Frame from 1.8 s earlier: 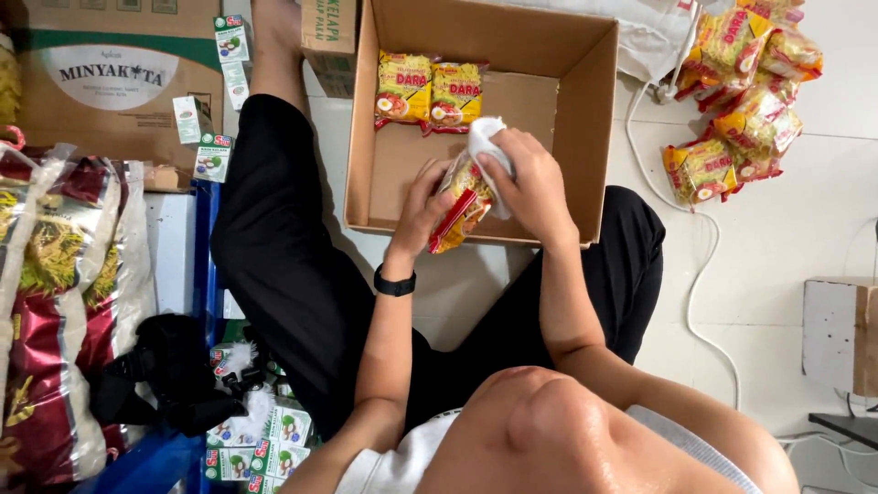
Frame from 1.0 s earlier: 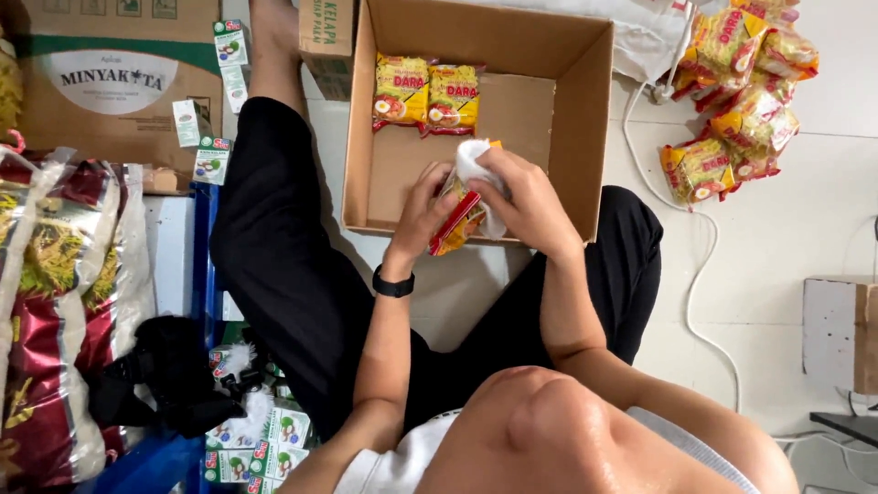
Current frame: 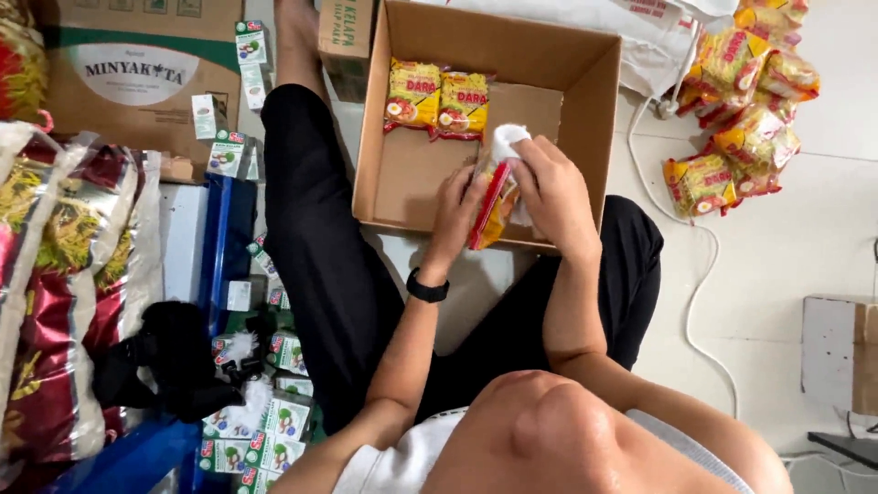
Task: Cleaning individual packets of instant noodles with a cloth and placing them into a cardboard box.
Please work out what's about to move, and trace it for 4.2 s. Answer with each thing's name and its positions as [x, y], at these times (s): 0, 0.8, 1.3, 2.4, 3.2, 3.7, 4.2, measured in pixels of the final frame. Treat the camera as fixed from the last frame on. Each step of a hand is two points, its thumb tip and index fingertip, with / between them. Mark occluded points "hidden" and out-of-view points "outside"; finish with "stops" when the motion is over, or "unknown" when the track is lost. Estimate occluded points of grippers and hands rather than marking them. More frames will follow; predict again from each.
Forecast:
yellow instant noodle packet: [494, 203] [443, 153] [491, 153] [439, 165] [461, 180] [461, 175] [453, 171]
white cloth: [508, 143] [487, 167] [524, 119] [487, 174] [492, 143] [499, 174] [486, 158]
left hand: [487, 174]/[494, 163] [416, 166]/[418, 142] [448, 178]/[459, 133] [423, 150]/[418, 142] [465, 148]/[442, 143] [469, 143]/[432, 137] [453, 142]/[429, 137]
right hand: [511, 161]/[514, 160] [484, 152]/[471, 145] [515, 129]/[498, 121] [481, 165]/[483, 172] [494, 146]/[489, 151] [491, 152]/[474, 149] [482, 155]/[481, 169]

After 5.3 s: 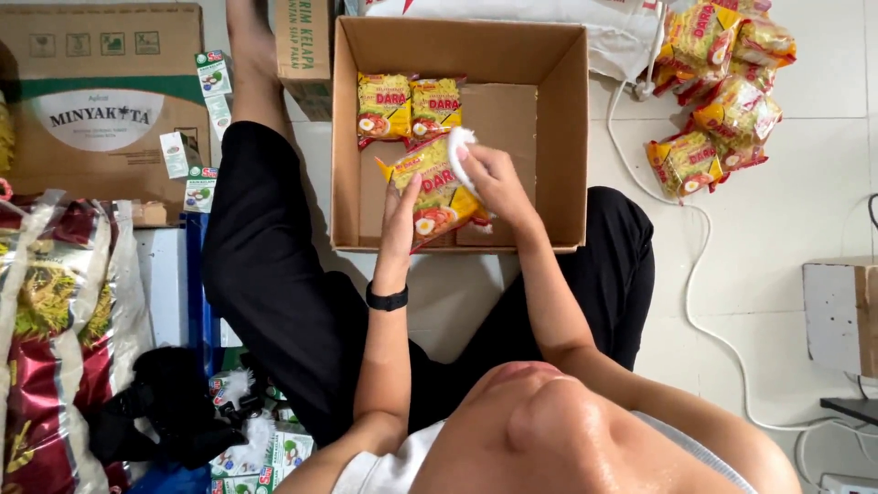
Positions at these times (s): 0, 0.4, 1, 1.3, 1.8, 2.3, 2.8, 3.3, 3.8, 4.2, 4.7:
yellow instant noodle packet: [431, 189] [449, 200] [438, 191] [415, 180] [407, 175] [405, 160] [422, 161] [439, 171] [442, 195] [439, 195] [448, 187]
white cloth: [461, 156] [478, 144] [471, 151] [459, 177] [454, 180] [448, 190] [424, 188] [425, 172] [473, 149] [467, 151] [486, 142]
left hand: [433, 162]/[406, 159] [456, 166]/[428, 163] [431, 158]/[419, 159] [403, 153]/[396, 157] [395, 147]/[386, 153] [357, 168]/[389, 148] [380, 169]/[397, 158] [409, 183]/[427, 166] [445, 184]/[425, 171] [434, 179]/[421, 164] [458, 182]/[434, 178]
right hand: [458, 155]/[461, 177] [481, 136]/[478, 161] [468, 147]/[466, 168] [451, 182]/[462, 194] [443, 197]/[463, 195] [394, 207]/[407, 207] [402, 201]/[413, 199] [421, 182]/[437, 183] [474, 139]/[481, 138] [445, 149]/[450, 133] [474, 141]/[473, 129]

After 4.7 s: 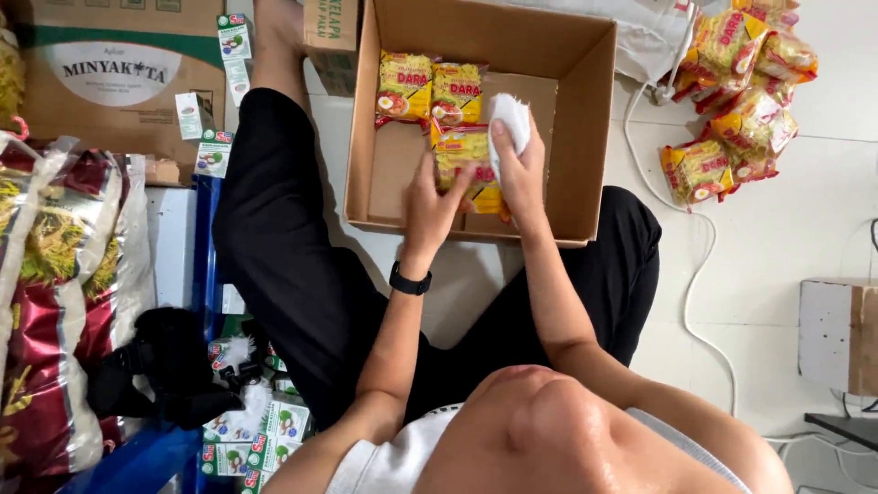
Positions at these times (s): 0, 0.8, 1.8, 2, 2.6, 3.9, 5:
yellow instant noodle packet: [468, 167] [473, 196] [435, 188] [440, 191] [451, 186] [549, 202] [485, 208]
white cloth: [509, 126] [495, 153] [456, 144] [460, 141] [464, 146] hidden [505, 145]
left hand: [481, 162]/[454, 157] [513, 199]/[470, 139] [427, 154]/[419, 137] [436, 158]/[420, 134] [451, 174]/[423, 135] [569, 235]/[536, 156] [493, 190]/[483, 147]
right hand: [498, 123]/[497, 112] [473, 155]/[486, 158] [474, 144]/[465, 151] [469, 144]/[470, 143] [475, 147]/[473, 151] [557, 170]/[556, 167] [511, 145]/[512, 151]

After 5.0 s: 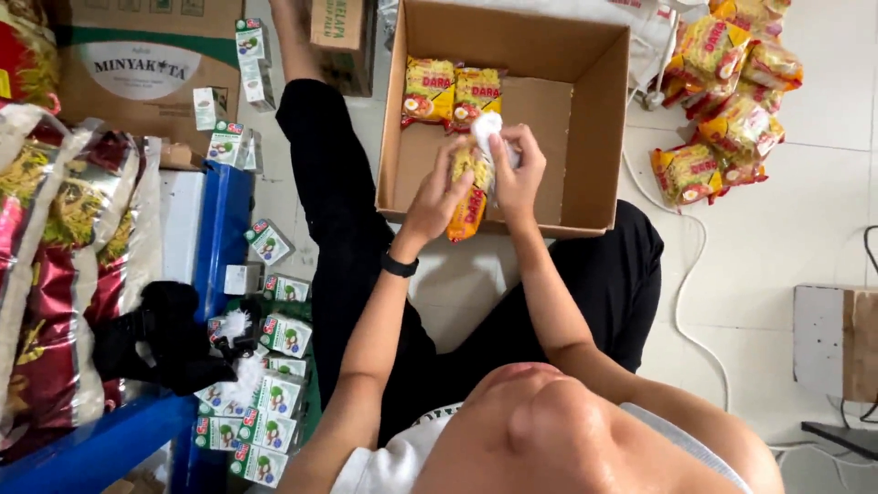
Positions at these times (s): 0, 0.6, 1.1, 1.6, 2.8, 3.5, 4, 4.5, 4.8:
white cloth: [488, 134] [484, 140] [490, 153] [490, 152] [497, 158] [496, 162] [500, 168] stops
left hand: [476, 174]/[468, 137] [475, 165]/[453, 128] [472, 170]/[450, 137] [476, 172]/[450, 135] [478, 172]/[452, 131] [482, 177]/[457, 131] stops
right hand: [494, 134]/[495, 140] [488, 142]/[484, 151] [494, 145]/[496, 158] [490, 140]/[491, 146] [496, 149]/[502, 156] [492, 160]/[502, 164] [494, 162]/[504, 167] [493, 149]/[501, 153] [497, 166]/[507, 167]

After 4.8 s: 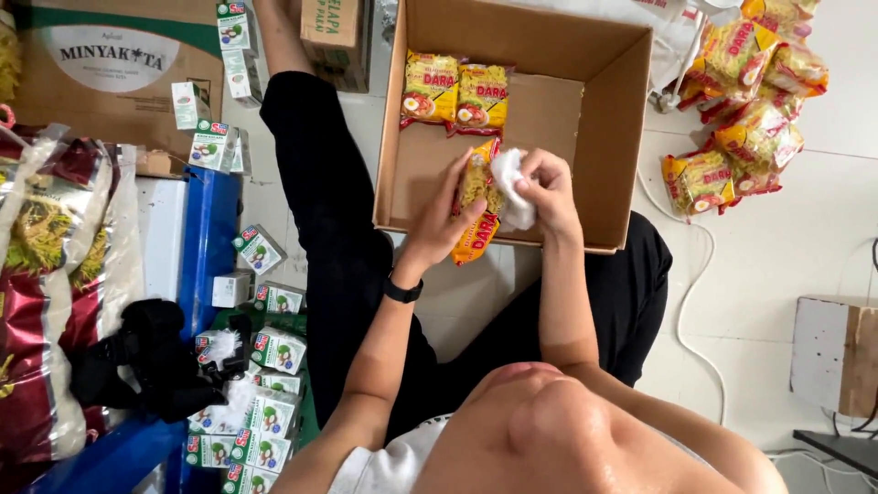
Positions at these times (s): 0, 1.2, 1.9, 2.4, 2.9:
white cloth: [513, 187] [511, 166] stops
right hand: [508, 182]/[518, 181] [510, 149]/[515, 143] [510, 154]/[516, 147] [512, 147]/[513, 148] [508, 151]/[512, 154]

